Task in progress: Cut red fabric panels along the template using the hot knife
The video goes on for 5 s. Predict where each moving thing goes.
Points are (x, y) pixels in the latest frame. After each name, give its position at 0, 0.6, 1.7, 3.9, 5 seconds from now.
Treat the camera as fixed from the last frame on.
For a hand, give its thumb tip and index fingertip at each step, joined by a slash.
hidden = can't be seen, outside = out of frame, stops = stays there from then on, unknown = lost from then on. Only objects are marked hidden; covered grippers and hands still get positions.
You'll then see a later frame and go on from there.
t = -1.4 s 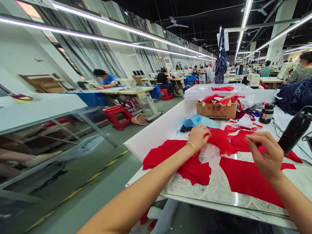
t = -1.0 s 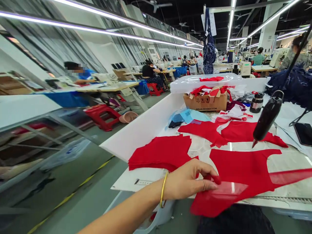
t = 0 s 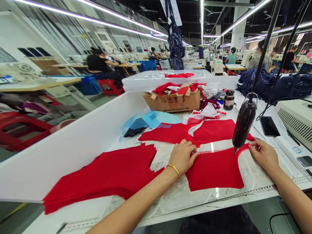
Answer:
black hot knife: (244, 124) (231, 114) (270, 116) (281, 150) (222, 151)
sheer red mesh piece: (215, 168) (207, 168) stops
left hand: (197, 153)/(195, 155) (236, 182)/(235, 163) (247, 174)/(243, 152) (236, 209)/(235, 177) (185, 190)/(199, 180)
right hand: (249, 146)/(250, 147) (223, 125)/(229, 116) (252, 118)/(259, 116) (248, 155)/(253, 151) (183, 164)/(192, 155)

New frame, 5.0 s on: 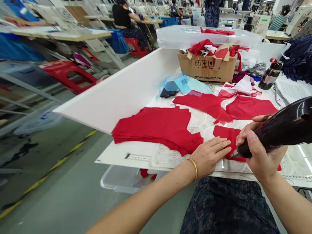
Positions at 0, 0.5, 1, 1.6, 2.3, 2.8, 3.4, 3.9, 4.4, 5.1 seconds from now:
black hot knife: (280, 129) (274, 132) (271, 134) (287, 140) outside outside (276, 109) (248, 88) (249, 94) (256, 107)
left hand: (217, 154)/(231, 150) (217, 154)/(231, 149) (216, 155)/(231, 151) (213, 152)/(228, 145) (212, 150)/(228, 144) (209, 150)/(226, 144) (211, 157)/(225, 148) (214, 159)/(226, 148) (213, 159)/(227, 149) (217, 166)/(227, 158)
right hand: (244, 130)/(252, 124) (251, 127)/(259, 120) (245, 132)/(253, 127) (263, 134)/(273, 128) (303, 136)/outside (307, 137)/outside unknown

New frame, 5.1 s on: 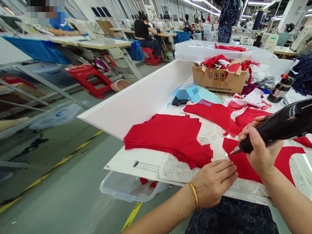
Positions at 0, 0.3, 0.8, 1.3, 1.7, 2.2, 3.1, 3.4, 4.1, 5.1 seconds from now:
black hot knife: (278, 127) (280, 129) (291, 142) (281, 111) (286, 113) (302, 117) outside outside outside outside
left hand: (228, 182)/(238, 174) (228, 181)/(237, 175) (228, 180)/(237, 176) (238, 172)/(241, 162) (237, 171)/(240, 162) (239, 171)/(242, 163) (275, 206)/(271, 175) (278, 211)/(271, 177) (279, 220)/(276, 181) (254, 167)/(262, 156)
right hand: (247, 127)/(254, 121) (248, 129)/(254, 126) (257, 141)/(265, 133) (254, 112)/(261, 108) (259, 112)/(263, 110) (271, 114)/(277, 115) (302, 117)/(306, 117) outside outside outside

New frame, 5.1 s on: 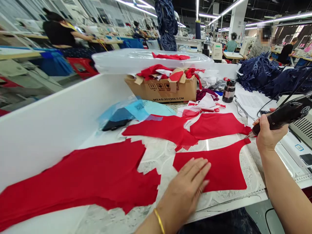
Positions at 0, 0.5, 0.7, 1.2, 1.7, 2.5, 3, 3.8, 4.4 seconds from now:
black hot knife: (284, 116) (254, 120) (239, 122) stops
red fabric panel: (217, 168) (216, 172) (199, 188) (163, 217) (99, 174) (73, 187) stops
sheer red mesh piece: (217, 168) (216, 172) (199, 188) (163, 217) (99, 174) (73, 187) stops
red fabric panel: (217, 125) (217, 125) (217, 125) (217, 125) (217, 125) (217, 125) (219, 127) (214, 130) (211, 165)
left hand: (205, 180)/(213, 164) (185, 169)/(185, 172) (167, 194)/(164, 202) outside outside/(17, 195) (81, 181)/(106, 168) (201, 141)/(199, 142) (203, 155)/(205, 152) (162, 208)/(183, 185)

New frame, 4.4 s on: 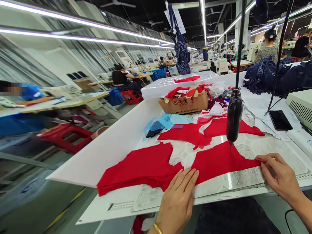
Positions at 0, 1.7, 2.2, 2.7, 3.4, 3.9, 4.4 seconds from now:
red fabric panel: (222, 161) (212, 166) (220, 159) stops
sheer red mesh piece: (186, 134) (186, 134) (185, 135) (209, 145) (218, 156) (216, 157) (221, 157)
left hand: (186, 187)/(199, 172) (188, 184)/(197, 177) (194, 154)/(194, 151) (190, 145)/(191, 150) (195, 169)/(200, 172) (191, 171)/(197, 171) (191, 170)/(197, 172)

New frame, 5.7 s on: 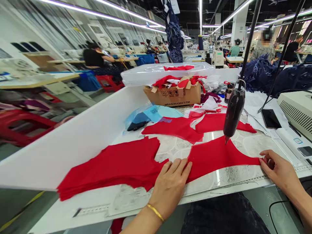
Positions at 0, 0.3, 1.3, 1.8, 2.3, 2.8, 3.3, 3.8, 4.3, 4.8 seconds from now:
black hot knife: (234, 110) (234, 110) (302, 127) (304, 131) (302, 134) (270, 115) (248, 105) (250, 107) (245, 125) (232, 139)
left hand: (177, 173)/(192, 164) (201, 176)/(208, 162) (270, 197)/(264, 168) (273, 201)/(264, 169) (273, 202)/(264, 170) (237, 174)/(235, 152) (238, 175)/(233, 153) (240, 176)/(233, 152) (169, 173)/(181, 166) (186, 165)/(189, 164)
right hand: (259, 159)/(259, 156) (267, 154)/(265, 152) (275, 129)/(279, 127) (274, 130)/(280, 130) (271, 133)/(278, 133) (255, 117)/(260, 116) (230, 108)/(237, 105) (230, 109)/(237, 108) (226, 117)/(233, 113) (191, 150)/(200, 139)

